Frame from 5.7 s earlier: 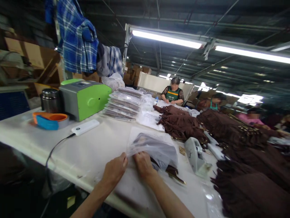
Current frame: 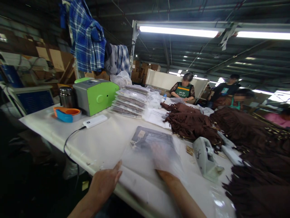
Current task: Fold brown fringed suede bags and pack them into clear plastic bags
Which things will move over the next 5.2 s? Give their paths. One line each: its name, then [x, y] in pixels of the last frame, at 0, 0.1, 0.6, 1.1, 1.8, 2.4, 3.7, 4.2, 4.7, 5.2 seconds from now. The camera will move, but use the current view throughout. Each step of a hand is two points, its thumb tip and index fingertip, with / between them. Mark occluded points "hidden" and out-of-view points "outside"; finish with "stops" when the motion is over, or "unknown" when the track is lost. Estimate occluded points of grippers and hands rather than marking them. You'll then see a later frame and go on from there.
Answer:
brown suede bag with tag and wrapped strap: [153, 144] [153, 144] [155, 144] [155, 144] [155, 144] [155, 144] [155, 144] [155, 144] [156, 149] [156, 150]
left hand: [118, 171]/[121, 161] [116, 171]/[120, 161] [147, 165]/[151, 152] [150, 164]/[150, 167] [153, 180]/[155, 168] [152, 169]/[153, 173] [128, 152]/[125, 153] [130, 146]/[127, 149] [132, 140]/[131, 140] [134, 139]/[131, 140]
right hand: [154, 156]/[148, 148] [154, 154]/[148, 147] [167, 194]/[163, 184] [184, 183]/[178, 181] [189, 187]/[185, 187] [189, 190]/[188, 192] [187, 181]/[185, 185] [187, 171]/[184, 177] [183, 167]/[183, 173] [183, 168]/[184, 174]

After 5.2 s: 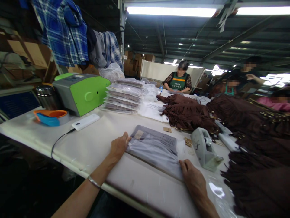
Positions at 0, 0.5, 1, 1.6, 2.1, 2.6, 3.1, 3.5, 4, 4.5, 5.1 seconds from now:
clear plastic bag: [154, 150] [153, 148] [151, 146] [150, 145] [151, 146] [152, 149] [151, 147] stops
left hand: [129, 138]/[127, 138] [146, 158]/[147, 151] [154, 169]/[158, 155] [152, 166]/[157, 155] [154, 167]/[158, 155] [157, 170]/[158, 155] [159, 174]/[158, 155] [159, 173]/[158, 154] [155, 169]/[157, 153] [154, 167]/[155, 154] [154, 168]/[155, 154]
right hand: [181, 162]/[183, 168] [181, 161]/[182, 166] [215, 164]/[214, 167] [215, 144]/[215, 150] [220, 162]/[224, 170] [193, 166]/[194, 169] [168, 156]/[166, 152] [172, 148]/[168, 137] [190, 142]/[194, 134] [212, 144]/[212, 148] [222, 163]/[225, 169]

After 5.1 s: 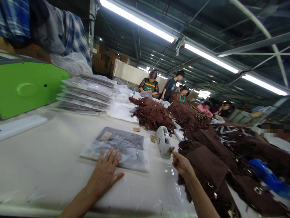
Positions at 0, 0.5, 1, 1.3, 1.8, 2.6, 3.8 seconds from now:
brown suede bag with tag and wrapped strap: [120, 147] [120, 147] [120, 147] [120, 147] [120, 147] [120, 148] [140, 125]
clear plastic bag: [119, 150] [125, 153] [126, 157] [123, 153] [121, 148] [118, 150] [144, 125]
left hand: [123, 170]/[124, 155] [124, 175]/[123, 155] [125, 174]/[123, 154] [124, 174]/[123, 154] [122, 172]/[124, 153] [98, 138]/[96, 133] [98, 132]/[105, 134]
right hand: [175, 151]/[177, 156] [133, 152]/[135, 155] [102, 150]/[103, 144] [104, 137]/[106, 124] [110, 139]/[115, 129] [127, 144]/[132, 134] [142, 107]/[141, 109]

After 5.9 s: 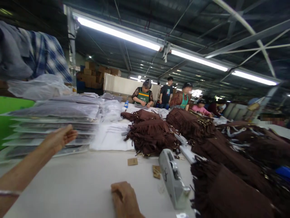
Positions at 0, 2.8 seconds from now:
brown fringed suede bags: [153, 132] [151, 125]
right hand: [116, 196]/[111, 190] [163, 105]/[160, 105]

